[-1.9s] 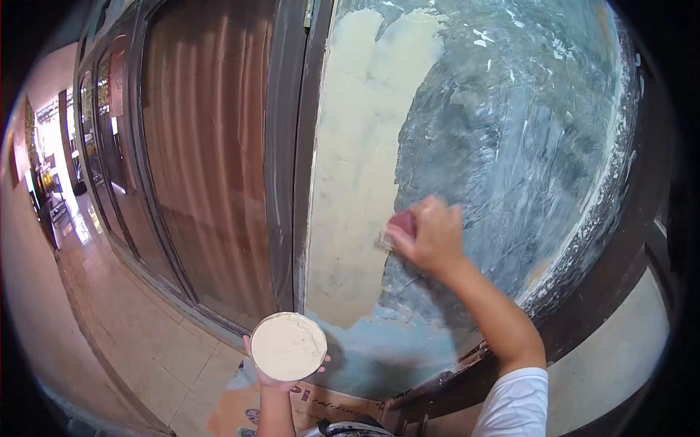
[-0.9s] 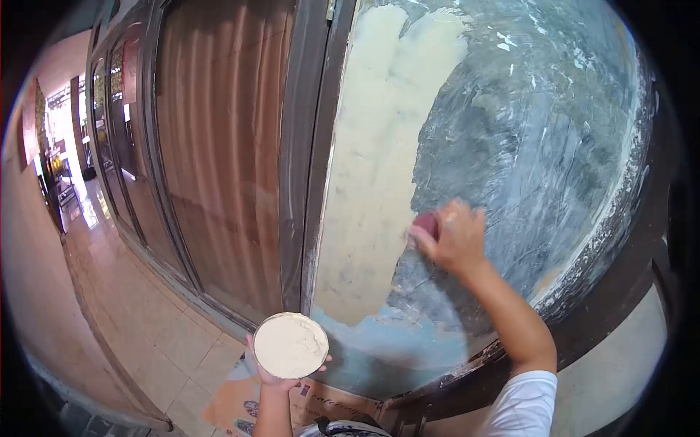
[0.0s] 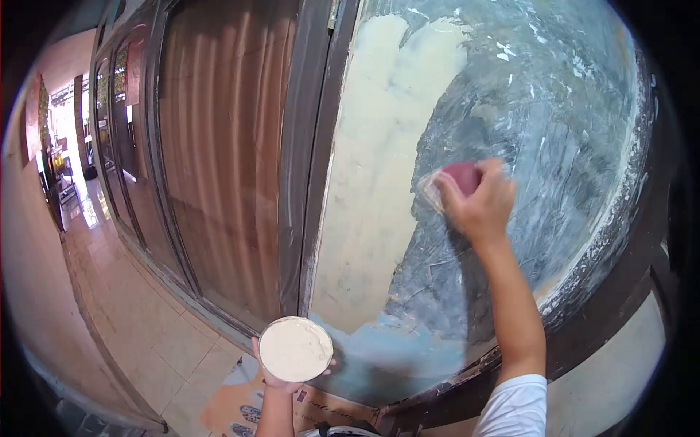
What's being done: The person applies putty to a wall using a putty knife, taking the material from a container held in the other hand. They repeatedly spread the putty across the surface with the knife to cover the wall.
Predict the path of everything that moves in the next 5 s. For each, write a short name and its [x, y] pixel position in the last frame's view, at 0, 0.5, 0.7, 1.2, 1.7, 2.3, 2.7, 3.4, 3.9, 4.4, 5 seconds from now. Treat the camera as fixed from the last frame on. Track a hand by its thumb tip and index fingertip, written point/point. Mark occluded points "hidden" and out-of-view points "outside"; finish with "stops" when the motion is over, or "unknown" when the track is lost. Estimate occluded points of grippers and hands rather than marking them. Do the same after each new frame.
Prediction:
round container of cream putty: [295, 350] [293, 349] [288, 351] [285, 349] [283, 347] [280, 348] [276, 348] [272, 347] [267, 351] [265, 355] [259, 355]
putty knife with maroon handle: [451, 184] [446, 182] [402, 249] [435, 186] [454, 168] [410, 229] [414, 227] [454, 191] [452, 213] [411, 248] [415, 205]
left hand: [251, 337]/[301, 322] [249, 338]/[299, 324] [244, 340]/[295, 325] [239, 339]/[292, 323] [236, 338]/[289, 320] [235, 338]/[286, 322] [230, 338]/[280, 320] [230, 337]/[277, 322] [224, 341]/[270, 324] [223, 345]/[269, 328] [216, 347]/[259, 328]
right hand: [439, 180]/[474, 170] [440, 176]/[476, 166] [396, 251]/[417, 229] [421, 183]/[455, 168] [436, 170]/[472, 160] [400, 232]/[428, 213] [403, 229]/[433, 212] [445, 184]/[480, 177] [440, 210]/[472, 202] [409, 241]/[436, 222] [405, 206]/[430, 186]

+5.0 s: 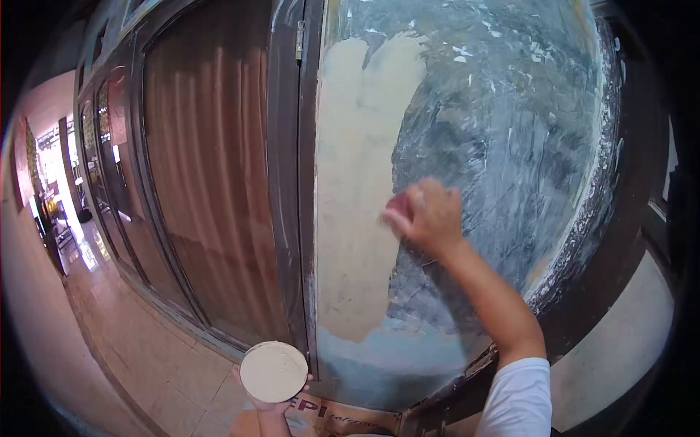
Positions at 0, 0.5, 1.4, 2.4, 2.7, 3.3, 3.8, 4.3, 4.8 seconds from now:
round container of cream putty: [273, 371] [321, 367] [352, 360] [365, 360] [374, 363] [370, 363] [361, 367] [335, 362] [317, 354]
putty knife with maroon handle: [397, 212] [369, 328] [412, 350] [428, 359] [431, 360] [424, 360] [415, 353] [445, 252] [425, 163]
left hand: [231, 369]/[270, 346] [273, 348]/[332, 338] [316, 335]/[370, 337] [325, 330]/[385, 339] [336, 330]/[394, 342] [334, 330]/[389, 340] [322, 337]/[379, 344] [286, 337]/[352, 332] [265, 342]/[328, 322]
right hand: [388, 214]/[408, 192] [353, 316]/[367, 300] [416, 337]/[421, 336] [433, 381]/[425, 374] [435, 383]/[426, 375] [432, 379]/[422, 371] [425, 364]/[424, 356] [450, 239]/[466, 221] [413, 162]/[432, 134]

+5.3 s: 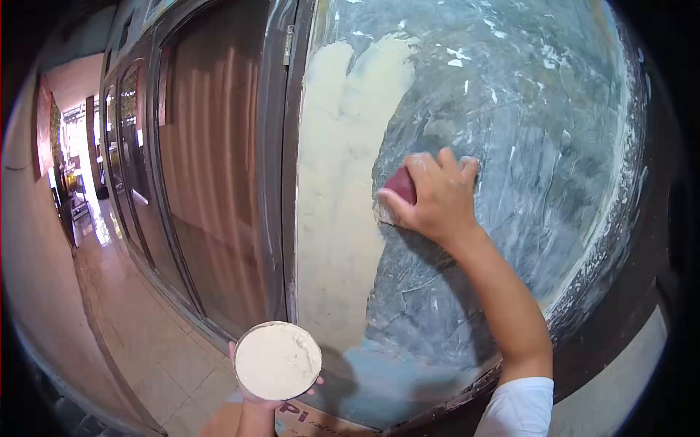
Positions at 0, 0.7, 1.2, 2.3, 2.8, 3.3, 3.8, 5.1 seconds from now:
round container of cream putty: [278, 361] [259, 353] [265, 349] [261, 358] stops
putty knife with maroon handle: [397, 194] [392, 203] [407, 173] [421, 170] [393, 235] [404, 194] [436, 149] [413, 208]
left hand: [232, 340]/[290, 331] [214, 334]/[268, 322] [223, 329]/[275, 320] [220, 339]/[269, 327] [216, 345]/[265, 333] stops
right hand: [387, 197]/[407, 168] [384, 200]/[407, 175] [395, 169]/[423, 142] [416, 159]/[442, 140] [393, 221]/[409, 197] [392, 199]/[411, 173] [431, 138]/[457, 123] [408, 198]/[431, 183]

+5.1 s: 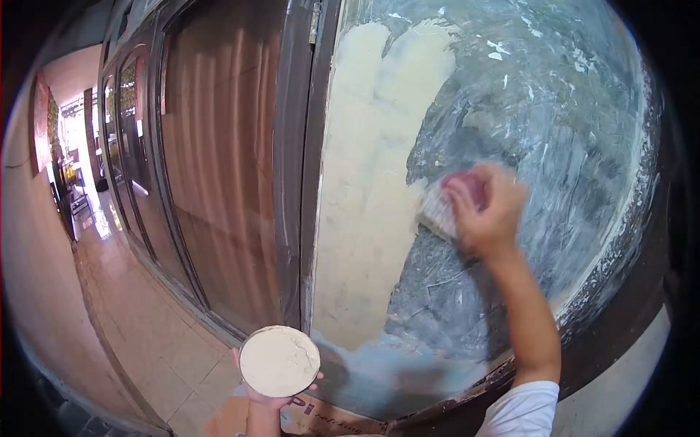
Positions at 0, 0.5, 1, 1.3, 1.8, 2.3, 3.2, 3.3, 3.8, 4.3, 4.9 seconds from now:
putty knife with maroon handle: [452, 201] [425, 255] [432, 240] [420, 263] [422, 224] [451, 174] [471, 141] [466, 159] [419, 214] [399, 274] [438, 206]
right hand: [448, 190]/[469, 176] [424, 249]/[441, 232] [426, 239]/[441, 222] [417, 257]/[432, 237] [419, 218]/[437, 200] [453, 159]/[477, 146] [480, 119]/[503, 113] [479, 137]/[493, 129] [419, 197]/[437, 182] [396, 266]/[412, 250] [436, 198]/[456, 185]

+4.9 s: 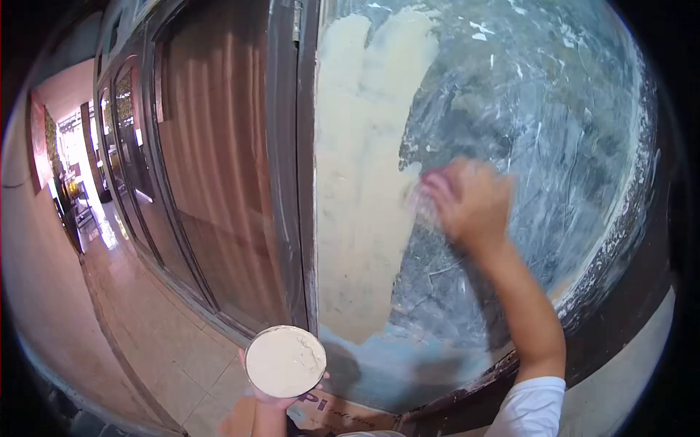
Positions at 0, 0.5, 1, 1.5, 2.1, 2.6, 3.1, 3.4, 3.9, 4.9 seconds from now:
round container of cream putty: [285, 362] [284, 366] [315, 359] [315, 391] [318, 380] [353, 376] [376, 369] [390, 368] [379, 373] [260, 366]
putty knife with maroon handle: [432, 192] [448, 180] [366, 351] [369, 385] [417, 386] [429, 379] [445, 361] [447, 357] [425, 355] [386, 351]
left hand: [239, 348]/[291, 336] [241, 352]/[295, 340] [272, 332]/[332, 328] [279, 360]/[329, 365] [262, 345]/[340, 351] [294, 336]/[380, 347] [319, 333]/[402, 339] [335, 335]/[413, 337] [329, 348]/[395, 344] [216, 355]/[262, 340]
right hand: [430, 184]/[449, 170] [448, 166]/[469, 157] [358, 332]/[367, 321] [367, 362]/[364, 367] [430, 389]/[433, 384] [441, 402]/[428, 395] [454, 383]/[443, 376] [462, 374]/[452, 369] [441, 368]/[429, 361] [397, 352]/[396, 347]

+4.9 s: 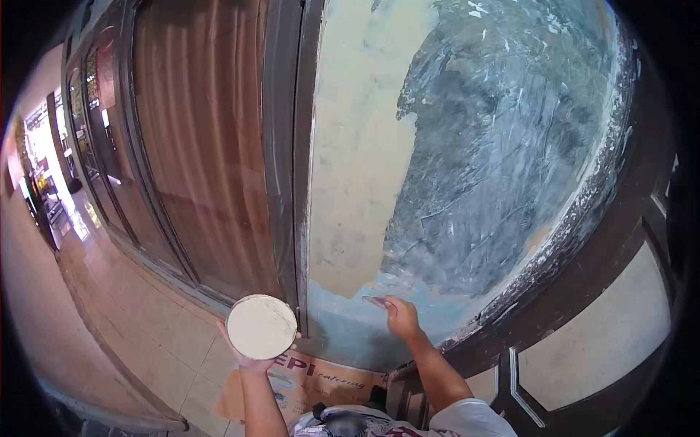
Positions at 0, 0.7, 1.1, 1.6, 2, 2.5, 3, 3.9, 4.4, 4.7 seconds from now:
round container of cream putty: [261, 327] [254, 335] [256, 335] [257, 337] [255, 333] [275, 327] [291, 312] [298, 321] [243, 335] [245, 336]
putty knife with maroon handle: [378, 302] [368, 297] [371, 295] [353, 309] [355, 312] [355, 301] [359, 299] [371, 280] [369, 298] [362, 304]
left hand: [215, 322]/[261, 299] [207, 331]/[249, 306] [209, 330]/[253, 308] [215, 331]/[254, 311] [214, 327]/[252, 307] [224, 311]/[285, 300] [235, 286]/[304, 277] [241, 295]/[311, 288] [197, 327]/[236, 304] [199, 330]/[241, 306]
right hand: [389, 302]/[387, 298] [377, 303]/[374, 297] [378, 302]/[378, 296] [363, 314]/[359, 308] [364, 315]/[362, 310] [374, 316]/[363, 312] [371, 321]/[357, 317] [390, 298]/[379, 290] [380, 305]/[377, 300] [374, 310]/[371, 305]

